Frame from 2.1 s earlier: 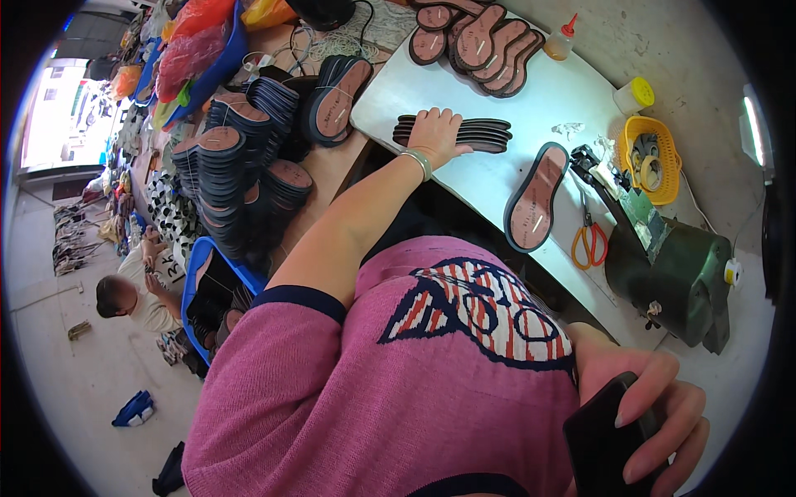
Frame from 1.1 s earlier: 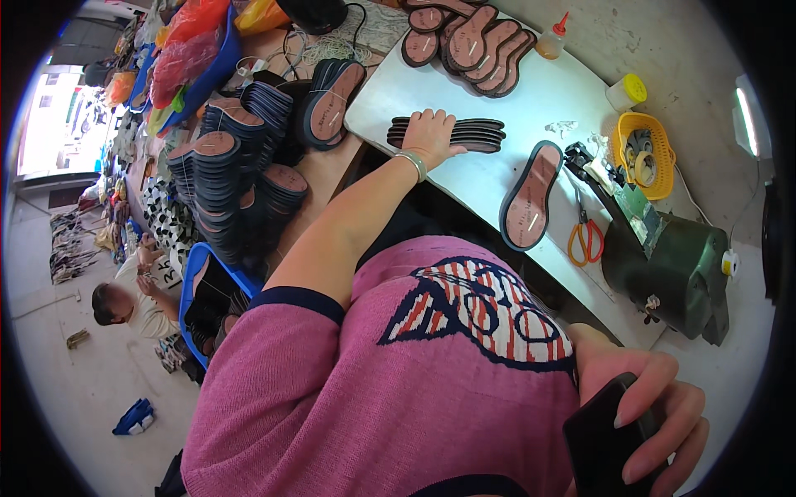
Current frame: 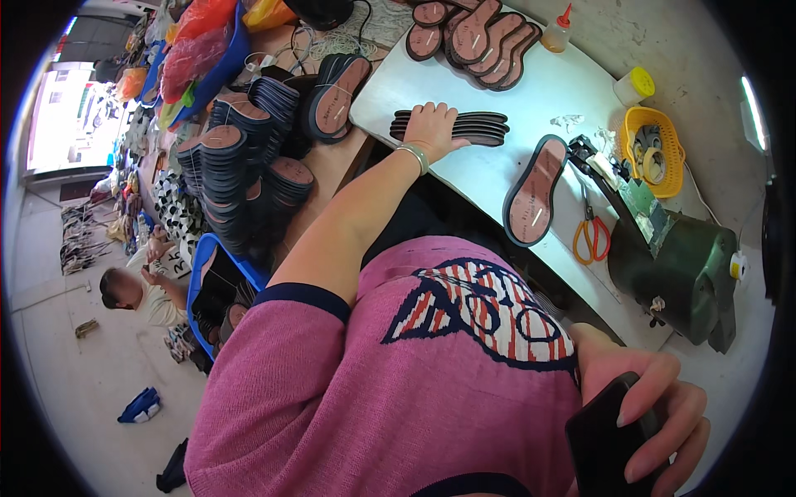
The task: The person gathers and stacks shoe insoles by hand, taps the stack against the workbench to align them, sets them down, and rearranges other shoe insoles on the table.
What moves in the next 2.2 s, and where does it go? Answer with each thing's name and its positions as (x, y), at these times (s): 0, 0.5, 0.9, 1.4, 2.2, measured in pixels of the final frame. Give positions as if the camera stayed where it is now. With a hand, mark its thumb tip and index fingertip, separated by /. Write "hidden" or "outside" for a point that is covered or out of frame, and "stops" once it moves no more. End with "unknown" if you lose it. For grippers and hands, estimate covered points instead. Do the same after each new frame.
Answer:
stack of pink insoles with black edges: (450, 128) (447, 126) (448, 125) (457, 120) (466, 133)
black smartphone: (612, 440) (603, 465) (605, 465) (608, 468) outside
left hand: (465, 145)/(448, 118) (464, 143)/(447, 117) (463, 143)/(446, 117) (460, 149)/(448, 117) (453, 157)/(449, 119)
right hand: (610, 475)/(633, 479) (589, 485)/(612, 495) outside outside unknown

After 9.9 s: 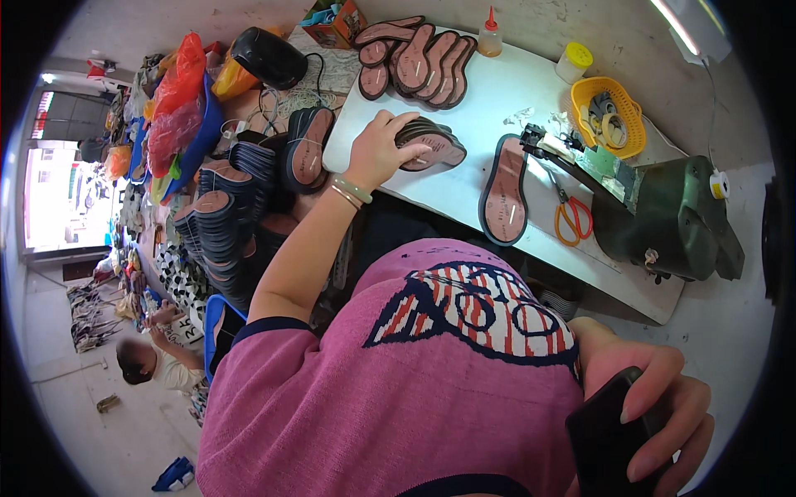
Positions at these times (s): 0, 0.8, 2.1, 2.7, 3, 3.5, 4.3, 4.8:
left hand: (427, 149)/(415, 117) (447, 148)/(431, 123) (437, 145)/(424, 125) stops

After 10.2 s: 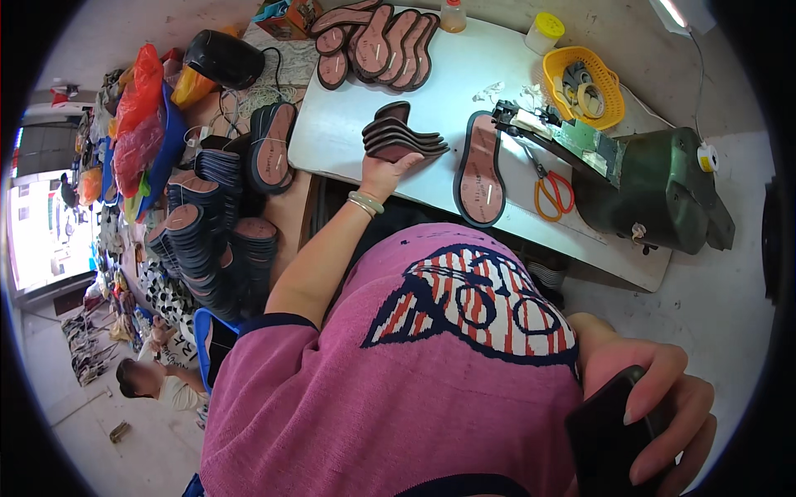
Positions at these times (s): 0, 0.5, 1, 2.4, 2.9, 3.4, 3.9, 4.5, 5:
stack of pink insoles with black edges: (398, 135) (406, 124) (394, 146) (384, 129) (404, 136) (417, 138) (405, 141) (417, 140) (405, 147)
left hand: (422, 155)/(403, 129) (413, 143)/(394, 109) (413, 158)/(400, 124) (372, 147)/(368, 105) (411, 144)/(407, 100) (433, 136)/(426, 101) (423, 140)/(414, 105) (438, 144)/(427, 114) (433, 157)/(422, 129)

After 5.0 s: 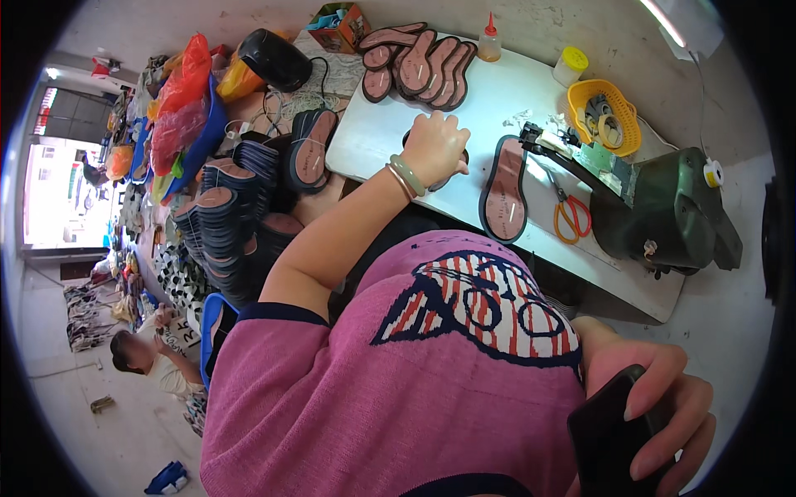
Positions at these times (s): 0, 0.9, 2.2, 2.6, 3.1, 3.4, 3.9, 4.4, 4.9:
stack of pink insoles with black edges: (439, 159) (434, 163) (429, 160) (430, 157) (432, 161) (397, 154) (380, 144) stops
black smartphone: hidden hidden hidden hidden hidden hidden (415, 144) (470, 213) (516, 270)
left hand: (464, 171)/(456, 144) (425, 191)/(423, 154) (457, 162)/(442, 133) (456, 166)/(441, 137) (454, 158)/(438, 135) (415, 140)/(409, 132) (398, 152)/(383, 126) (397, 142)/(384, 123) (398, 140)/(382, 123)

